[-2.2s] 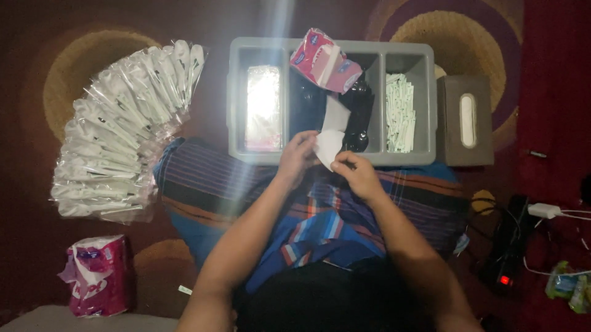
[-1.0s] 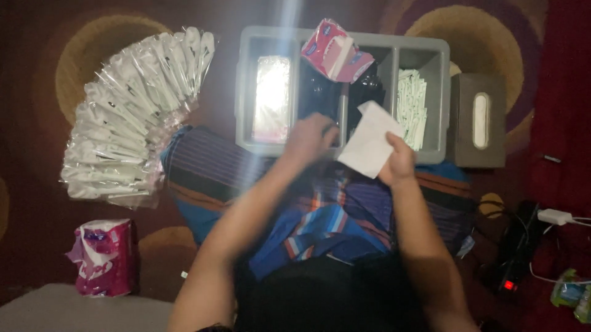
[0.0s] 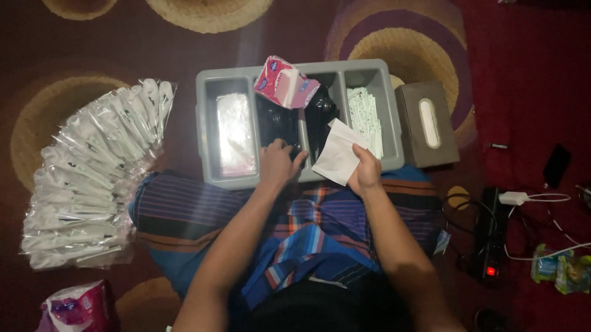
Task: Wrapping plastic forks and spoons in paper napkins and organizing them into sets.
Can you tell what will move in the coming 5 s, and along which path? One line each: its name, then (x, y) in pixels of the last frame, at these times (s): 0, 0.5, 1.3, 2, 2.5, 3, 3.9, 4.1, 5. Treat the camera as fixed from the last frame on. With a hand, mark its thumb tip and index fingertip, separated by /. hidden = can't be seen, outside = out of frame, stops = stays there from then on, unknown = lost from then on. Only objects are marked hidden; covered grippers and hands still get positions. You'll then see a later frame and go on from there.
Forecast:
white paper napkin: (340, 152) (336, 154) (349, 148) (317, 166) (311, 168) (318, 163) (327, 155) stops
black plastic fork: hidden (296, 155) (250, 163) (298, 169) (308, 170) (319, 164) (330, 157) stops
left hand: (305, 153)/(291, 151) (306, 161)/(294, 148) (257, 164)/(259, 153) (289, 166)/(289, 136) (305, 165)/(298, 149) (307, 159)/(296, 146) (321, 185)/(311, 165) (319, 184)/(310, 166) (320, 180)/(312, 170)
right hand: (355, 144)/(349, 138) (353, 144)/(347, 141) (367, 139)/(356, 135) (333, 152)/(320, 153) (315, 170)/(309, 161) (318, 168)/(319, 156) (330, 161)/(331, 145) stops

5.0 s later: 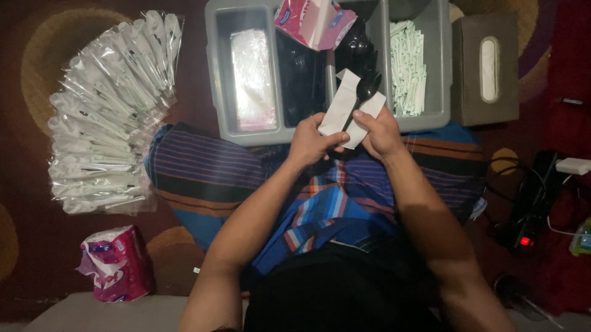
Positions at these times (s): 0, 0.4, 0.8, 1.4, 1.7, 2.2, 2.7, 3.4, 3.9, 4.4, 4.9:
white paper napkin: (352, 110) (359, 106) (364, 107) (358, 110) (368, 112) (360, 119) (362, 113) (359, 106) (363, 108) (345, 122) (346, 122)
black plastic fork: (356, 108) (360, 111) (363, 113) (354, 115) (362, 116) (359, 122) (358, 121) (355, 114) (357, 116) (341, 133) (334, 142)
left hand: (346, 136)/(336, 124) (347, 141)/(338, 130) (346, 145)/(339, 136) (345, 142)/(339, 137) (347, 147)/(342, 140) (347, 148)/(343, 140) (347, 145)/(342, 137) (350, 140)/(343, 135) (351, 140)/(344, 137) (333, 118)/(323, 104) (335, 121)/(334, 113)
right hand: (356, 116)/(359, 94) (364, 112)/(370, 90) (374, 104)/(380, 84) (382, 102)/(381, 97) (399, 93)/(395, 75) (396, 96)/(386, 103) (379, 117)/(369, 111) (367, 103)/(372, 91) (367, 100)/(367, 94) (342, 118)/(345, 116) (332, 122)/(337, 126)

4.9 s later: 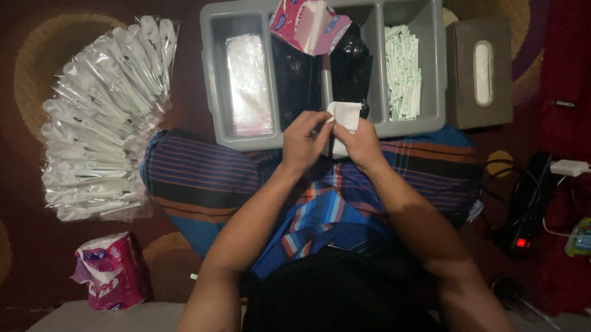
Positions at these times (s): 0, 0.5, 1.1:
left hand: (333, 123)/(332, 116) (338, 129)/(337, 118) (347, 137)/(345, 119)
right hand: (330, 124)/(335, 128) (334, 125)/(337, 128) (340, 114)/(342, 125)

